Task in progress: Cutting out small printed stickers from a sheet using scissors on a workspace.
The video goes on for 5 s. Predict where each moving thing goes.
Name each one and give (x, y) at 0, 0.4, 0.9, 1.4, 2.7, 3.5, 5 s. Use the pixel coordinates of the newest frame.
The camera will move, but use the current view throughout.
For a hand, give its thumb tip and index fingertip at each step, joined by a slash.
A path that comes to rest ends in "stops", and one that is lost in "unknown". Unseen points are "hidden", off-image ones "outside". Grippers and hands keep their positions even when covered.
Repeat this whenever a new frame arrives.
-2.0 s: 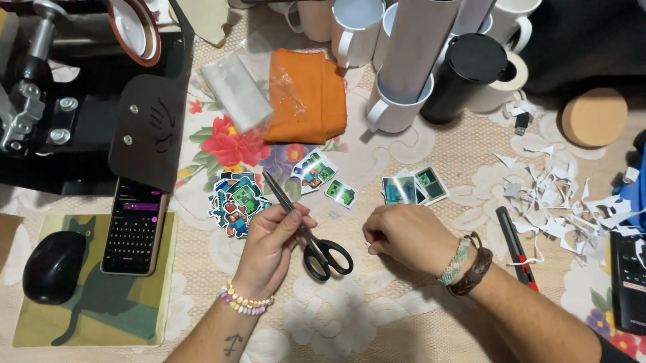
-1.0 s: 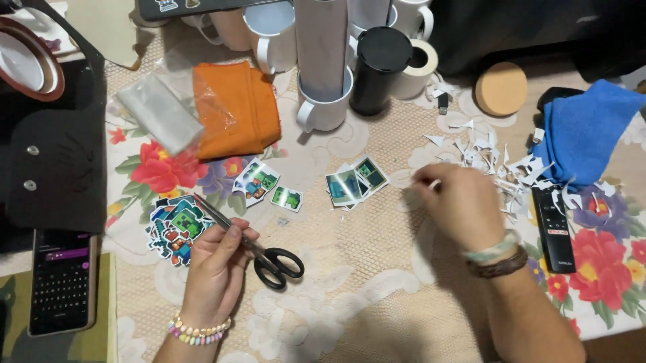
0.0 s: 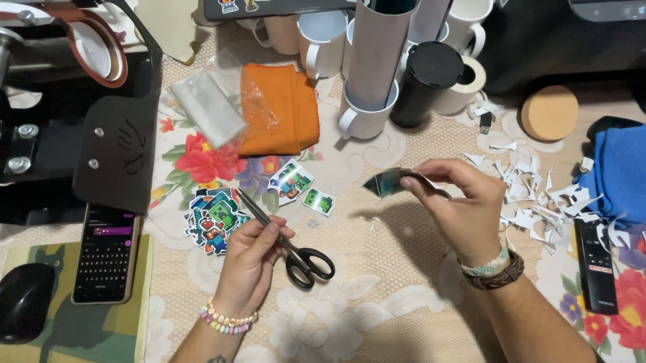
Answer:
small stack of blue-green uncut stickers: (396, 183) (376, 169) stops
right hand: (403, 184)/(416, 169) (380, 168)/(391, 147) (390, 218)/(397, 213) (369, 235)/(382, 219) (375, 230)/(387, 235) (423, 206)/(432, 207) (471, 178)/(474, 172)

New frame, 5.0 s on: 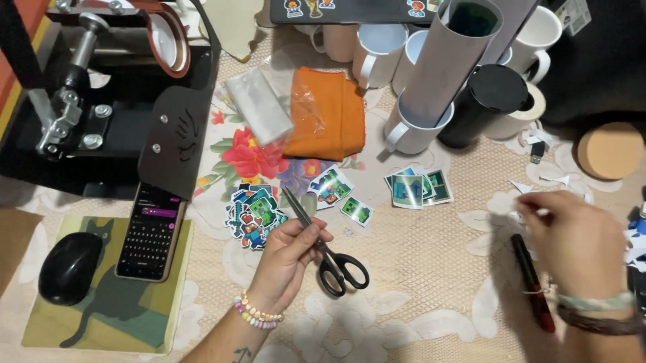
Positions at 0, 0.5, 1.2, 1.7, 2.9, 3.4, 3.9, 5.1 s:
black-handled scissors: (322, 245) (346, 276) (361, 269) (405, 248) (560, 219) (527, 285) stops
green creeper sticker: (355, 210) (355, 210) (355, 210) (358, 211) (467, 244) (521, 251) (510, 264) (513, 272)
left hand: (318, 229)/(323, 224) (351, 258)/(351, 259) (368, 250)/(369, 244) (354, 218)/(355, 198) (482, 263)/(472, 247) (541, 251)/(503, 278) (526, 265)/(511, 283) (533, 273)/(536, 261)
right hand: (520, 207)/(523, 201) (381, 319)/(362, 281) (379, 305)/(352, 269) (390, 273)/(395, 240) (489, 244)/(525, 229) (480, 306)/(492, 304) (481, 296)/(490, 305) (488, 294)/(485, 297)

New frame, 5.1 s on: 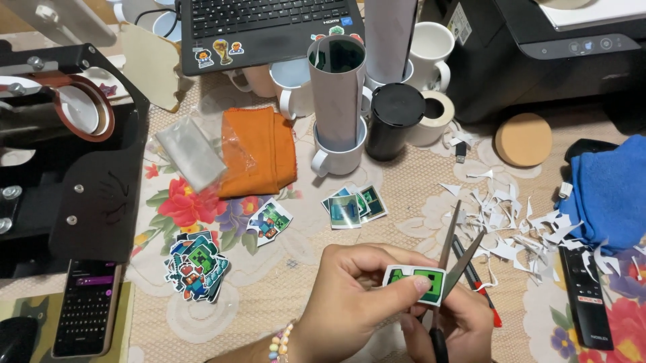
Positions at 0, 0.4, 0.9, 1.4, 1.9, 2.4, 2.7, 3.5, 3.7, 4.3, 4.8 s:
black-handled scissors: (440, 294) (441, 294) (437, 293) (454, 288) (443, 288) (428, 289) (428, 291) (434, 291) (436, 296) (438, 315) (441, 307)
green creeper sticker: (414, 284) (415, 285) (408, 280) (405, 259) (422, 274) (409, 264) (409, 264) (413, 267) (414, 267) (417, 276) (421, 276)
left hand: (429, 283)/(434, 270) (429, 284)/(433, 275) (426, 283)/(429, 270) (417, 267)/(423, 254) (430, 278)/(427, 270) (419, 266)/(408, 284) (420, 267)/(409, 283) (426, 272)/(431, 267) (428, 272)/(413, 296) (431, 289)/(396, 295) (439, 284)/(423, 311)
right hand: (402, 309)/(409, 310) (400, 308)/(407, 303) (402, 309)/(410, 320) (409, 304)/(425, 313) (410, 308)/(421, 271) (386, 304)/(396, 281) (388, 296)/(402, 289) (398, 303)/(409, 297) (397, 309)/(410, 302) (397, 347)/(424, 351) (400, 335)/(423, 340)

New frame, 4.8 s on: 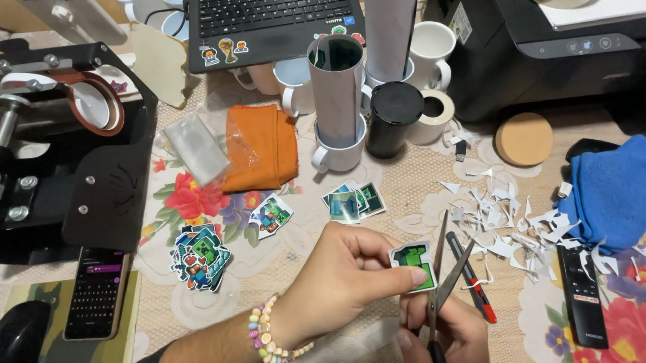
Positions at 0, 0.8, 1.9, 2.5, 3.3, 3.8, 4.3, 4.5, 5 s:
black-handled scissors: (435, 300) (432, 300) (428, 304) (424, 308) (424, 301) (422, 295) (424, 297) (426, 298) (424, 309)
green creeper sticker: (413, 267) (411, 265) (403, 267) (400, 273) (406, 272) (406, 270) (405, 275) (407, 278) (406, 284)
left hand: (430, 275)/(414, 301) (424, 273)/(413, 295) (417, 276)/(404, 296) (412, 283)/(379, 290) (417, 285)/(409, 284) (410, 274)/(403, 297) (412, 280)/(402, 302) (411, 283)/(402, 302) (407, 292)/(405, 289)
right hand: (394, 326)/(416, 332) (391, 327)/(413, 329) (388, 326)/(413, 333) (388, 335)/(418, 349) (390, 324)/(414, 339) (391, 315)/(397, 313) (389, 315)/(401, 315) (389, 314)/(398, 311) (389, 330)/(415, 342)

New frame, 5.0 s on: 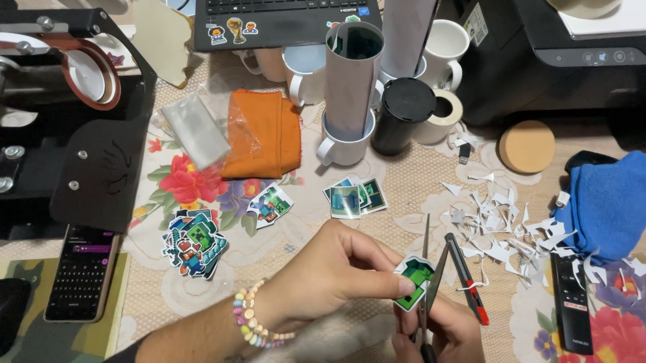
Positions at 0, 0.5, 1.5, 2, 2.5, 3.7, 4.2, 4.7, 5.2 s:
black-handled scissors: (425, 307) (413, 314) (407, 312) (410, 309) hidden (414, 304) stops
green creeper sticker: (412, 281) (403, 293) (404, 298) (400, 299) (401, 299) (403, 299) (403, 303) (406, 304) (407, 306)
left hand: (413, 289)/(410, 286) (400, 295)/(392, 296) (400, 302)/(386, 300) (401, 307)/(396, 305) (406, 306)/(401, 319) (402, 284)/(398, 277) (399, 284)/(396, 280) (396, 287)/(392, 285) (397, 297)/(387, 304)
right hand: (389, 326)/(414, 339) (381, 349)/(411, 353) (396, 343)/(401, 331) (386, 325)/(393, 305) unknown

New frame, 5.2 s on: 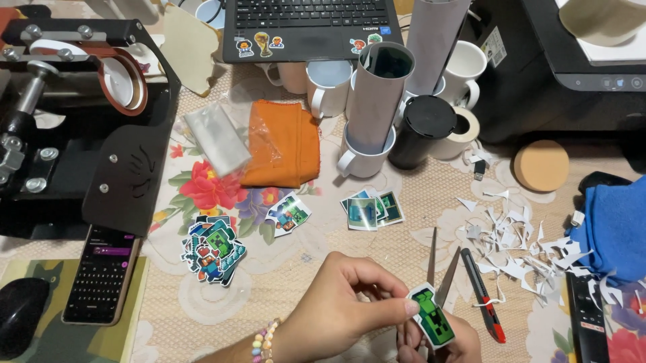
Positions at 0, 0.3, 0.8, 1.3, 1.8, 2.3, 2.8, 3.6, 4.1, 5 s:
green creeper sticker: (430, 317) (431, 315) (428, 314) (418, 308) (417, 296) (426, 306) (426, 307) (409, 309) (418, 286) (412, 283)
left hand: (419, 308)/(409, 314) (420, 312)/(409, 316) (412, 305)/(406, 302) (409, 289)/(404, 289) (419, 288)/(414, 278) (428, 296)/(427, 303) (430, 297)/(427, 302) (426, 310)/(418, 303) (431, 297)/(426, 280) (427, 286)/(424, 277)
right hand: (395, 340)/(414, 352) (395, 341)/(412, 347) (397, 338)/(412, 351) (397, 338)/(404, 319) (404, 325)/(420, 304) (410, 325)/(433, 299) (409, 327)/(433, 294) (409, 358)/outside (399, 338)/(424, 350) (397, 333)/(417, 340)

